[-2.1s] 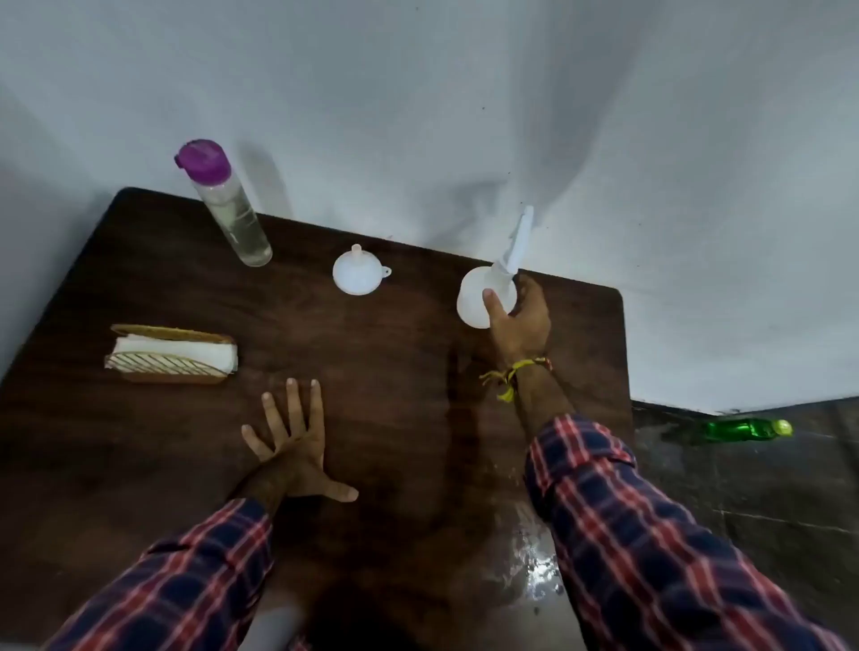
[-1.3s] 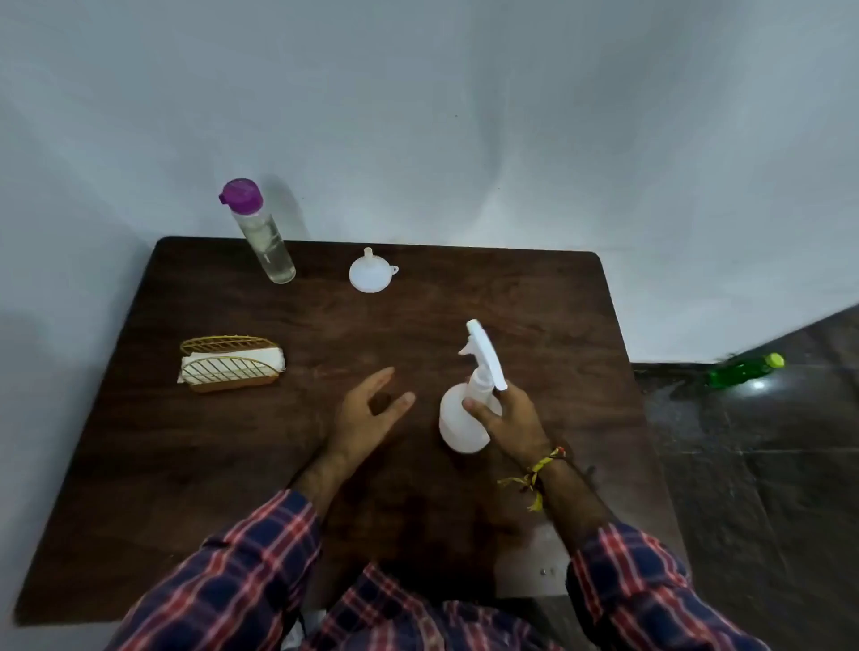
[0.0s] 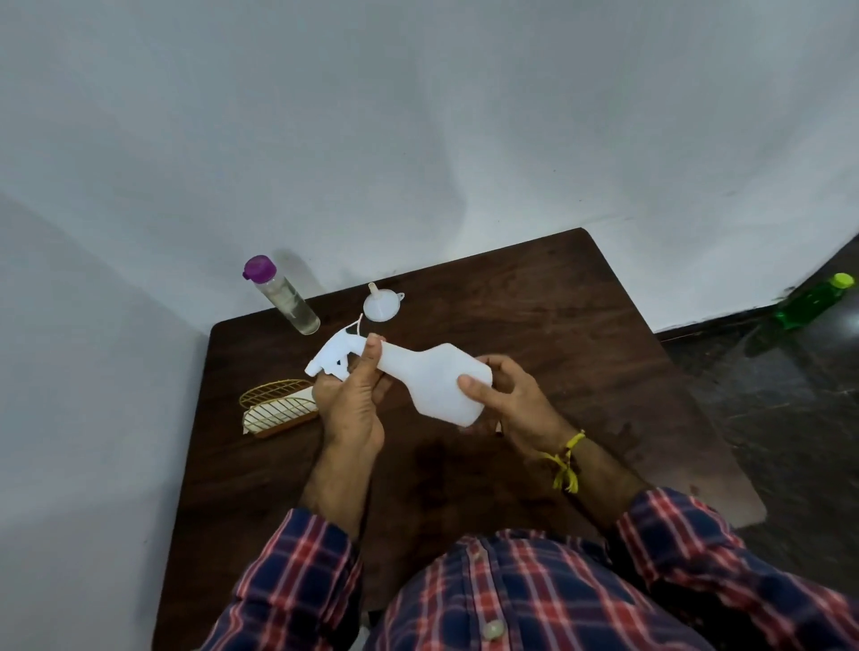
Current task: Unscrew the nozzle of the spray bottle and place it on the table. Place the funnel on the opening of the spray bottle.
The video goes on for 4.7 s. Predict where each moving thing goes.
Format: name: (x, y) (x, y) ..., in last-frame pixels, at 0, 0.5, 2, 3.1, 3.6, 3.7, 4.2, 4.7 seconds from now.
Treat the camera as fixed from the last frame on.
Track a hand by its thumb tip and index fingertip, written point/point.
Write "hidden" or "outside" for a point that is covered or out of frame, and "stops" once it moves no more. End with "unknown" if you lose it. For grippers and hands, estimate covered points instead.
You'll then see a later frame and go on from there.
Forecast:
white spray bottle body: (440, 381) (447, 384) (497, 410) (474, 401) stops
white spray nozzle with tube: (340, 352) (337, 359) (239, 307) (314, 455) stops
left hand: (379, 342)/(361, 338) (378, 348)/(360, 345) (284, 300)/(245, 302) (325, 454)/(292, 474) (335, 471)/(290, 470) (332, 482)/(292, 480) (328, 482)/(276, 470) (402, 502)/(366, 413)
right hand: (464, 372)/(465, 367) (468, 366)/(454, 378) (487, 457)/(511, 384) (465, 440)/(500, 389) (478, 450)/(516, 425) (478, 458)/(504, 453) (434, 452)/(429, 466) (367, 360)/(374, 348)

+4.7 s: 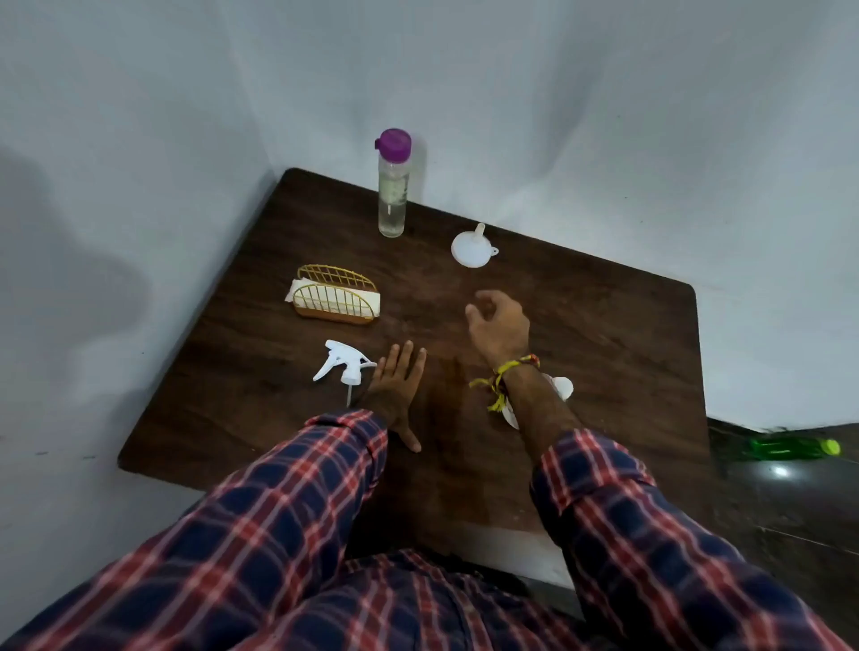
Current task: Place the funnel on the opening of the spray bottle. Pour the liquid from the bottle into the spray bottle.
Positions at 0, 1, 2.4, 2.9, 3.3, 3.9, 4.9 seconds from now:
white spray bottle body: (548, 393) hidden (533, 415) (524, 419) (517, 419) (515, 405) (515, 405)
white plastic funnel: (471, 248) (458, 254) (572, 378) (566, 385) (556, 388) (578, 388) (578, 388)
tall clear bottle: (392, 196) (392, 196) (392, 196) (392, 196) (392, 196) (392, 196) (400, 214)
purple bottle cap: (393, 145) (393, 145) (393, 145) (393, 145) (393, 145) (393, 145) (408, 176)
left hand: (420, 448)/(420, 348) (419, 448)/(417, 347) (565, 418)/(550, 383) (553, 403)/(539, 386) (550, 420)/(535, 377) (347, 332)/(325, 315) (301, 384)/(292, 337)
right hand: (469, 307)/(476, 297) (443, 257)/(464, 238) (588, 381)/(581, 353) (547, 416)/(558, 354) (537, 422)/(550, 340) (453, 342)/(474, 293) (382, 202)/(410, 192)

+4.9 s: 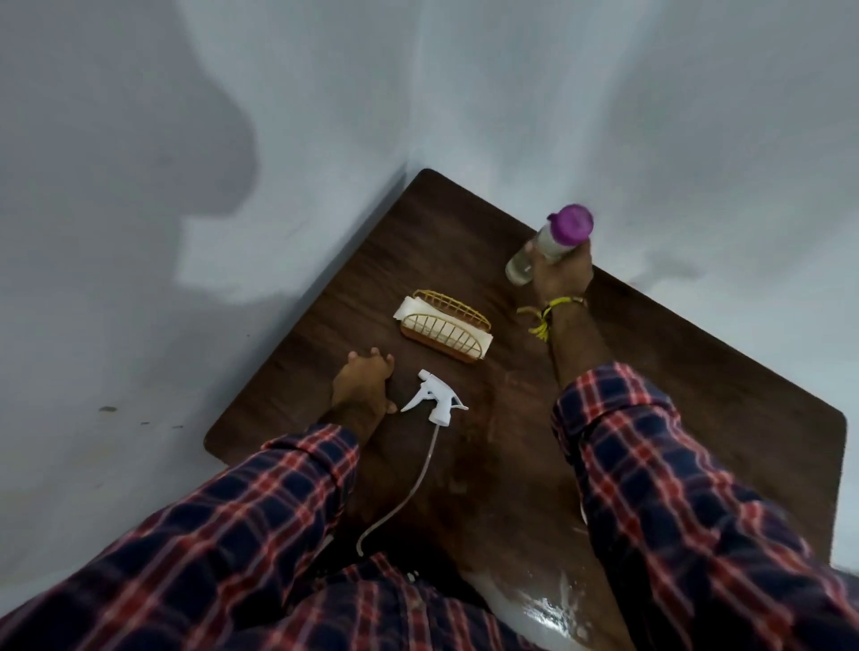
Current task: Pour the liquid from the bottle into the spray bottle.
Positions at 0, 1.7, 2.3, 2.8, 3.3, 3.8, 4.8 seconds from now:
tall clear bottle: (538, 255) hidden (545, 511) (546, 519) (541, 520) (555, 516) (743, 632)
purple bottle cap: (570, 224) (631, 585) (609, 553) (612, 563) (625, 580) (618, 517) hidden
left hand: (387, 410)/(387, 353) (640, 605)/(652, 547) (631, 560)/(628, 502) (625, 574)/(637, 502) (601, 595)/(637, 531) (628, 534)/(597, 471) (742, 632)/(746, 490)

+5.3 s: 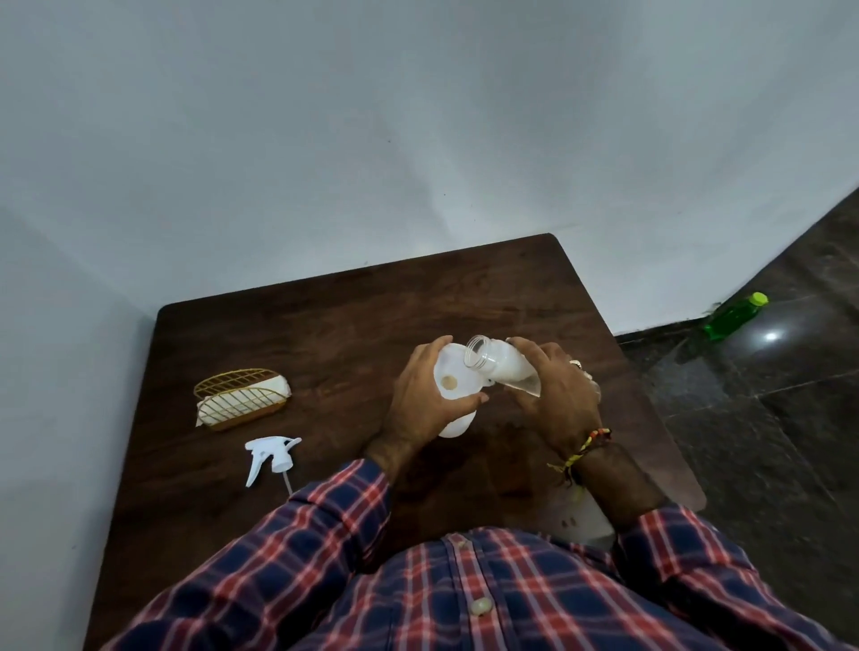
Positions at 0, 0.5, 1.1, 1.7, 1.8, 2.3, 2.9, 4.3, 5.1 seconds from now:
tall clear bottle: (521, 369) (532, 364) (534, 360) (535, 358) (535, 359) (534, 356) stops
right hand: (507, 389)/(511, 341) (517, 384)/(509, 337) (527, 381)/(509, 337) (530, 379)/(510, 337) (529, 380)/(510, 337) (534, 378)/(508, 335) stops

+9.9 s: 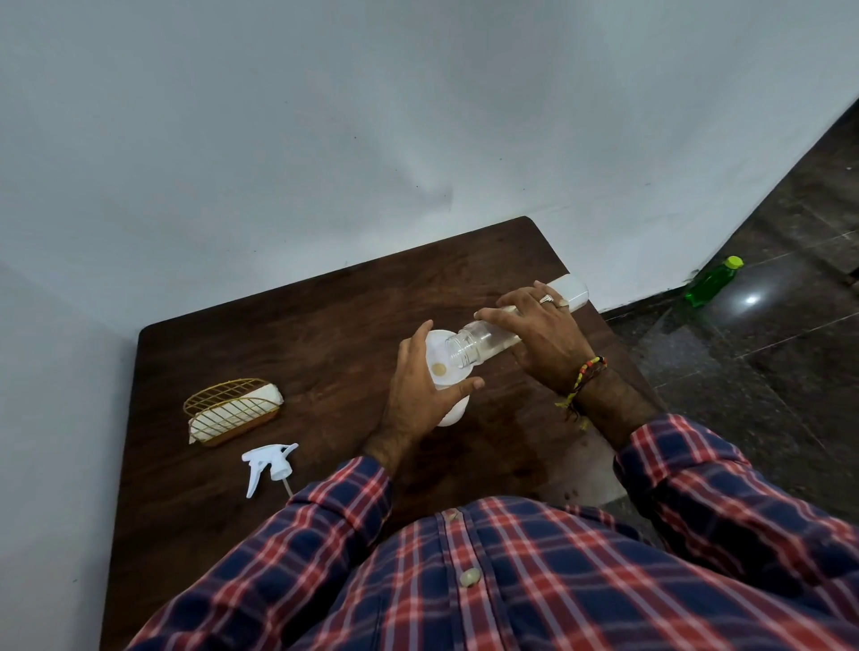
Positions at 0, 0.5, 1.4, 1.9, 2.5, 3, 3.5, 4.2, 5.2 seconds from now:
tall clear bottle: (517, 321) (516, 321) (515, 320) (515, 319) (514, 317) (513, 316) (512, 316) (513, 314) (519, 348)
left hand: (481, 378)/(430, 320) (479, 375)/(436, 326) (477, 376)/(434, 325) (476, 376)/(434, 326) (477, 374)/(435, 325) (477, 375)/(434, 324) (476, 375)/(434, 325) (476, 376)/(433, 324) (437, 373)/(388, 330)
right hand: (520, 342)/(483, 314) (519, 340)/(484, 313) (519, 336)/(484, 313) (520, 335)/(482, 312) (521, 333)/(482, 313) (521, 334)/(480, 313) (521, 335)/(480, 313) (519, 331)/(479, 312) (495, 358)/(513, 317)

